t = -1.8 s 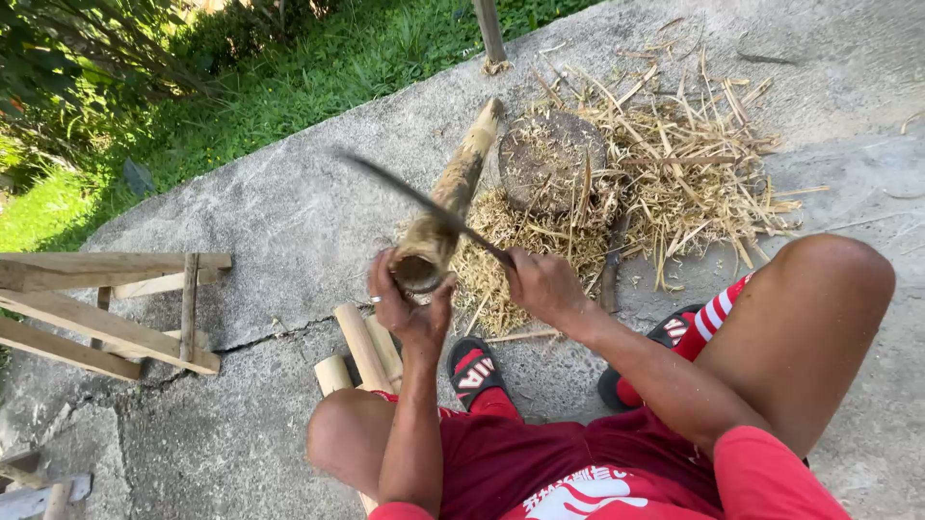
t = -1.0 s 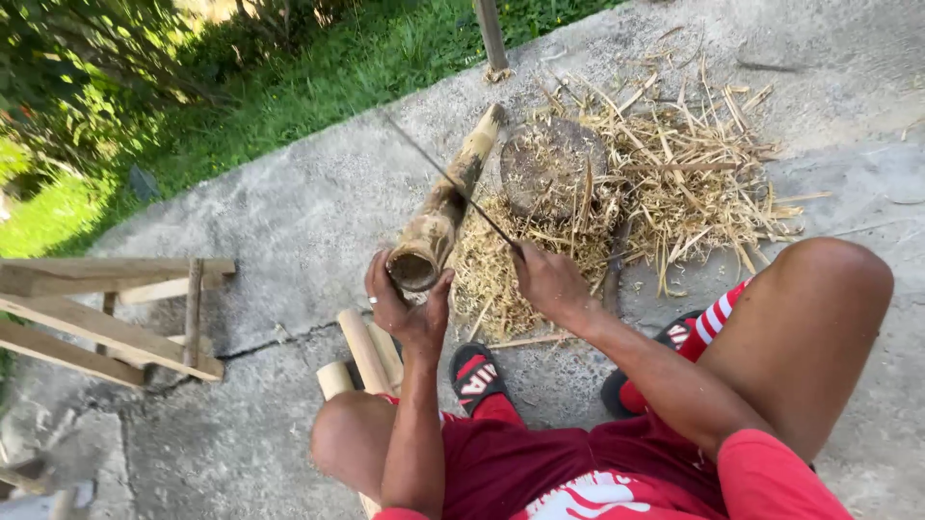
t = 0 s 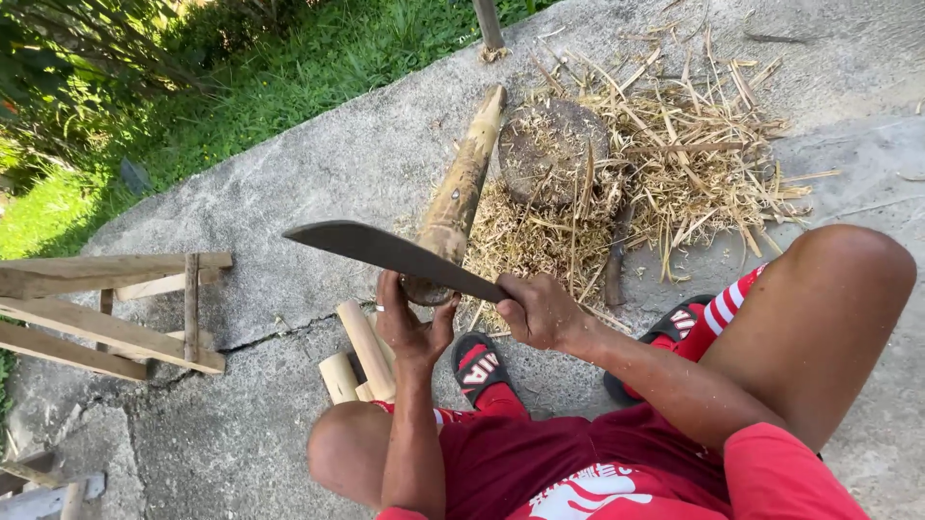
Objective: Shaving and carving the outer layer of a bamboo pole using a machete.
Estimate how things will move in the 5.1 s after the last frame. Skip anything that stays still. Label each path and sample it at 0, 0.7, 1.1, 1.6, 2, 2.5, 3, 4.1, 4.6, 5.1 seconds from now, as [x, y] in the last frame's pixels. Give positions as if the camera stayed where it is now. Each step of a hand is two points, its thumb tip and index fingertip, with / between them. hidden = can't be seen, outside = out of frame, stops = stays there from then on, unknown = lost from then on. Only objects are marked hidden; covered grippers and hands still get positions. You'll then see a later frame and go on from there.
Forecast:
bamboo pole: [460, 192] [457, 195] [451, 193] [452, 198] [453, 200] [454, 199] [452, 205] [450, 209] [450, 212] [457, 214]
machete: [408, 256] [436, 207] [403, 257] [420, 233] [431, 222] [413, 252] [454, 187] [438, 209] [421, 234] [406, 256]
left hand: [457, 296]/[394, 265] [458, 293]/[400, 263] [455, 289]/[396, 271] [457, 286]/[396, 269] [461, 288]/[395, 274] [460, 290]/[396, 275] [457, 291]/[393, 272] [463, 295]/[398, 284] [459, 292]/[393, 282] [466, 301]/[403, 284]
right hand: [498, 304]/[506, 301] [504, 267]/[511, 279] [491, 300]/[503, 290] [495, 285]/[507, 291] [499, 272]/[508, 284] [494, 292]/[503, 285] [511, 247]/[520, 270] [508, 270]/[514, 289] [494, 287]/[503, 294] [494, 307]/[503, 302]

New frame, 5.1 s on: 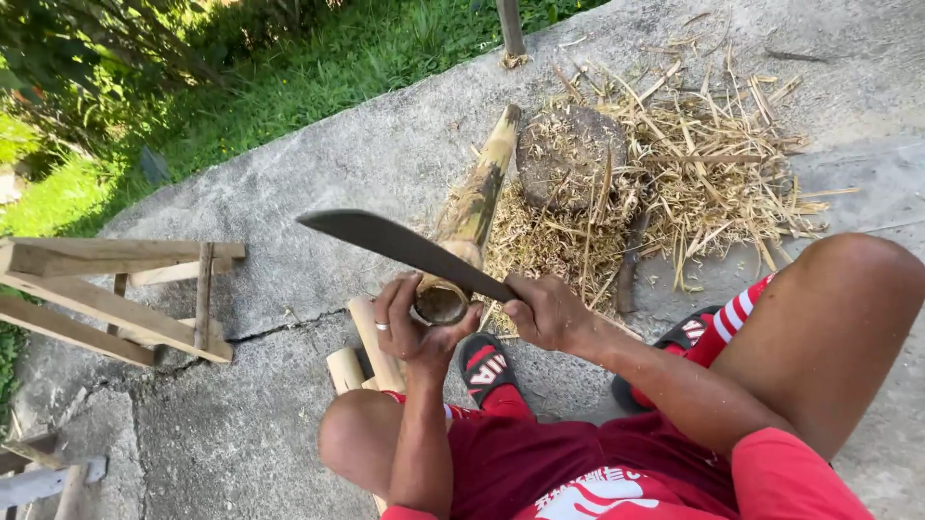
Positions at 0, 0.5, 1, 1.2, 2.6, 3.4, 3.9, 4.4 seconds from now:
machete: [419, 251] [426, 228] [441, 225] [419, 260] [432, 224] [415, 249] [427, 233] [430, 225]
left hand: [478, 298]/[416, 278] [470, 285]/[407, 270] [475, 297]/[412, 271] [478, 301]/[415, 272] [466, 287]/[405, 267] [454, 278]/[386, 260] [464, 283]/[403, 266] [470, 299]/[392, 273]
right hand: [505, 305]/[513, 301] [503, 286]/[515, 297] [510, 283]/[520, 292] [509, 308]/[521, 306] [499, 282]/[512, 289] [502, 295]/[507, 291] [504, 287]/[511, 296] [502, 282]/[516, 290]

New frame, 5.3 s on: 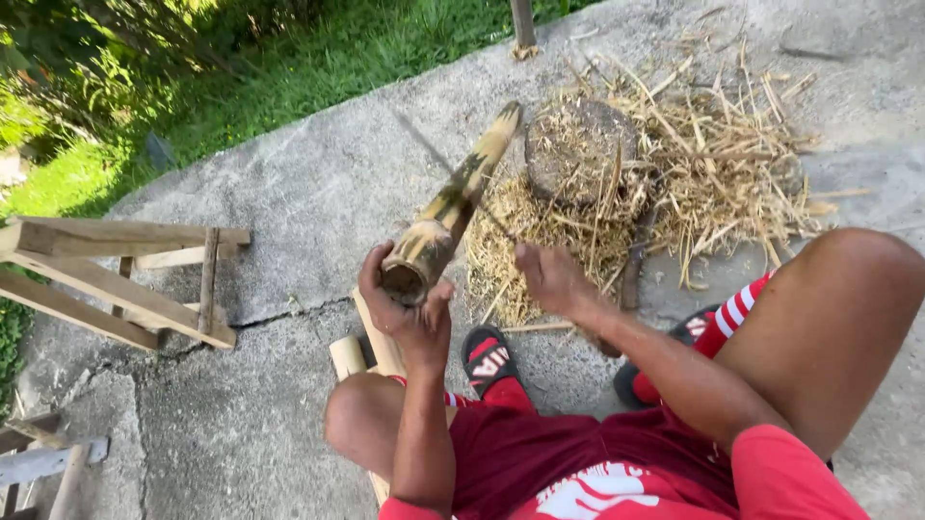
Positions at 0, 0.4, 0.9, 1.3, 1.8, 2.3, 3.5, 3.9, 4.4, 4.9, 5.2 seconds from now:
bamboo pole: [451, 205] [465, 204] [469, 204] [465, 198] [463, 201] [470, 198] [463, 204] stops
machete: [462, 186] [427, 218] [434, 215] [420, 235] [442, 214] [423, 241] [435, 229] [443, 219] [449, 200] stops
left hand: [454, 288]/[378, 250] [466, 291]/[398, 247] [474, 294]/[410, 257] [470, 286]/[405, 256] [468, 293]/[402, 257] [474, 297]/[411, 256] [465, 304]/[401, 257] [462, 307]/[413, 258] [461, 311]/[412, 259] stops
right hand: [523, 253]/[535, 282] [508, 286]/[517, 295] [509, 280]/[518, 289] [508, 294]/[511, 289] [513, 275]/[521, 287] [513, 297]/[516, 295] [509, 284]/[516, 294] [517, 276]/[522, 285] [518, 260]/[528, 280] stops

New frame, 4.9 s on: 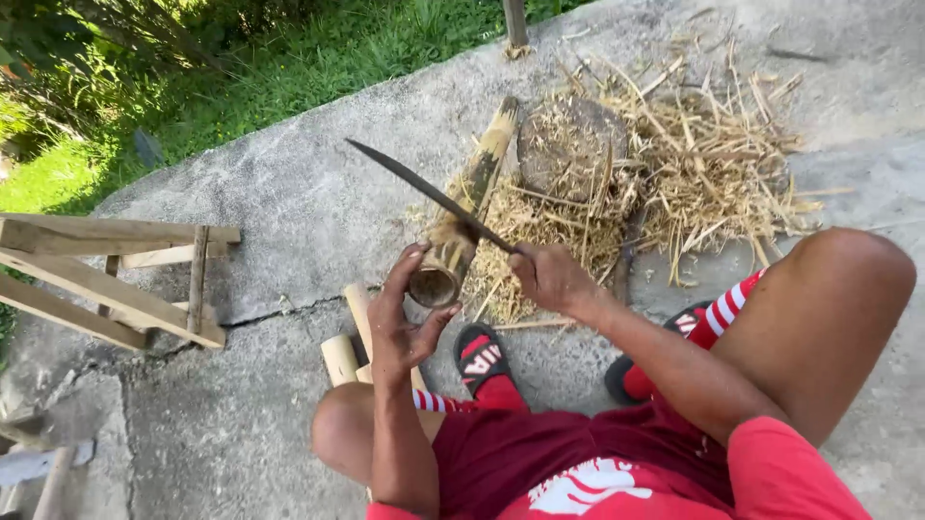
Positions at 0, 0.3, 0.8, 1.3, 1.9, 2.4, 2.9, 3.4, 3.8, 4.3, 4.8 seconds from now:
machete: [442, 201] [446, 195] [449, 204] [460, 181] [444, 200] [435, 208] [436, 195] [434, 211] [449, 190] [433, 213] [409, 239]
left hand: [462, 308]/[418, 254] [461, 311]/[414, 256] [464, 311]/[420, 256] [464, 316]/[426, 261] [461, 318]/[425, 262] [462, 316]/[426, 258] [453, 317]/[416, 256] [449, 307]/[408, 250] [445, 307]/[395, 250] stops
right hand: [512, 259]/[522, 271] [512, 253]/[524, 270] [515, 256]/[524, 271] [520, 241]/[534, 270] [515, 254]/[524, 269] [515, 257]/[522, 272] [511, 249]/[523, 265] [509, 269]/[520, 282] [518, 260]/[525, 279] [509, 270]/[513, 278] [497, 296]/[504, 293]

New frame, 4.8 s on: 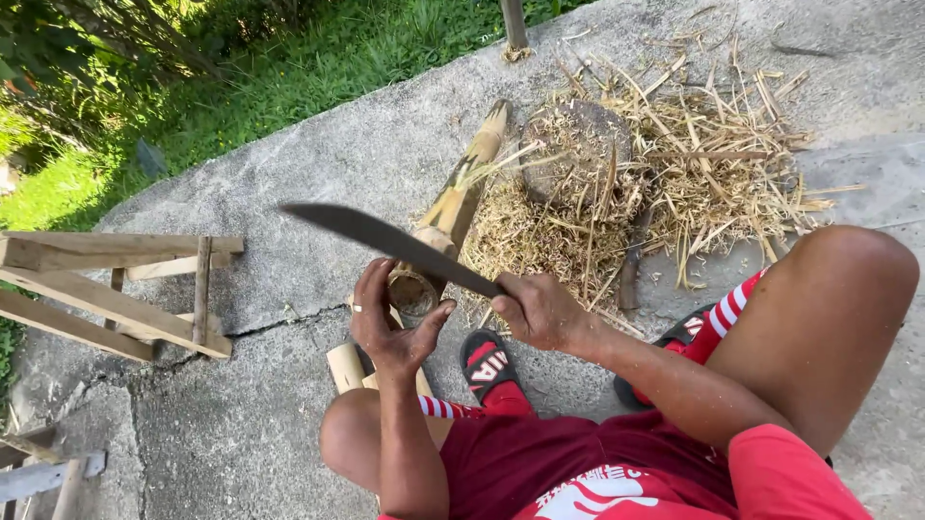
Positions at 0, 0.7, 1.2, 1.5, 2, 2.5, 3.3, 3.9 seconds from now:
bamboo pole: [452, 208] [457, 200] [460, 199] [461, 201] [458, 197] [455, 195] [405, 209] [447, 228]
machete: [406, 247] [427, 219] [433, 213] [438, 212] [422, 248] [440, 196] [466, 187] [384, 252]
left hand: [460, 304]/[391, 261] [458, 291]/[401, 246] [462, 289]/[403, 250] [464, 286]/[406, 251] [461, 286]/[400, 259] [453, 286]/[393, 255] [383, 271]/[322, 246] [477, 328]/[380, 290]
right hand: [496, 303]/[503, 299] [505, 285]/[513, 296] [504, 277]/[514, 285] [505, 272]/[515, 283] [504, 294]/[514, 295] [507, 258]/[519, 274] [519, 265]/[510, 260] [498, 315]/[497, 294]

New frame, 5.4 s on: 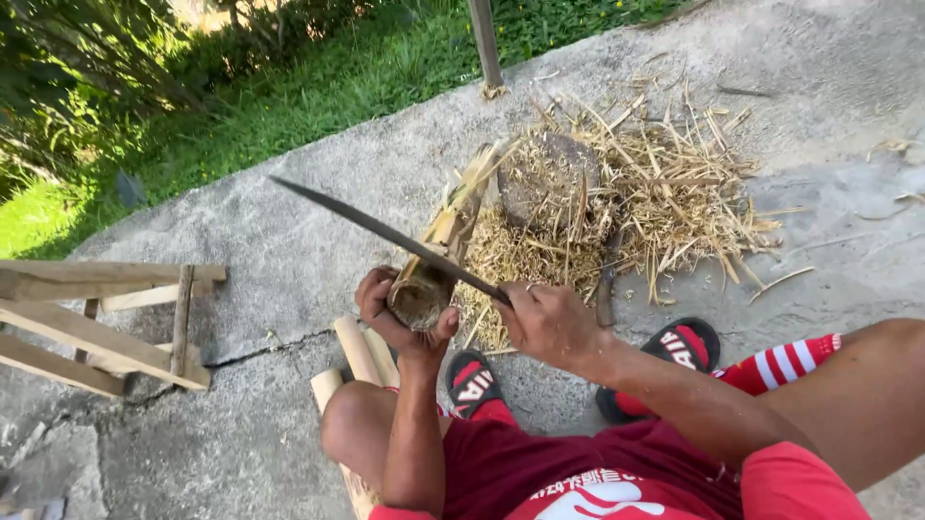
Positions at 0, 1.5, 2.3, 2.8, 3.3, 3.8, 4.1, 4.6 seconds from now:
bamboo pole: [452, 231] [450, 237] [439, 233] [433, 231] [435, 233] [429, 235] stops
machete: [406, 243] [430, 221] [396, 240] [390, 261] [417, 214] [391, 252] [404, 226] [396, 238]
left hand: [459, 312]/[388, 283] [455, 319]/[396, 287] [436, 310]/[373, 283] [433, 306]/[366, 281] [435, 302]/[369, 283] [425, 307]/[360, 290] [423, 304]/[356, 286] [431, 303]/[364, 281]
right hand: [498, 305]/[505, 291] [503, 280]/[518, 280] [486, 299]/[497, 290] [481, 310]/[488, 297] [488, 281]/[499, 278] [479, 308]/[486, 293] [482, 290]/[494, 288] [479, 289]/[490, 289]

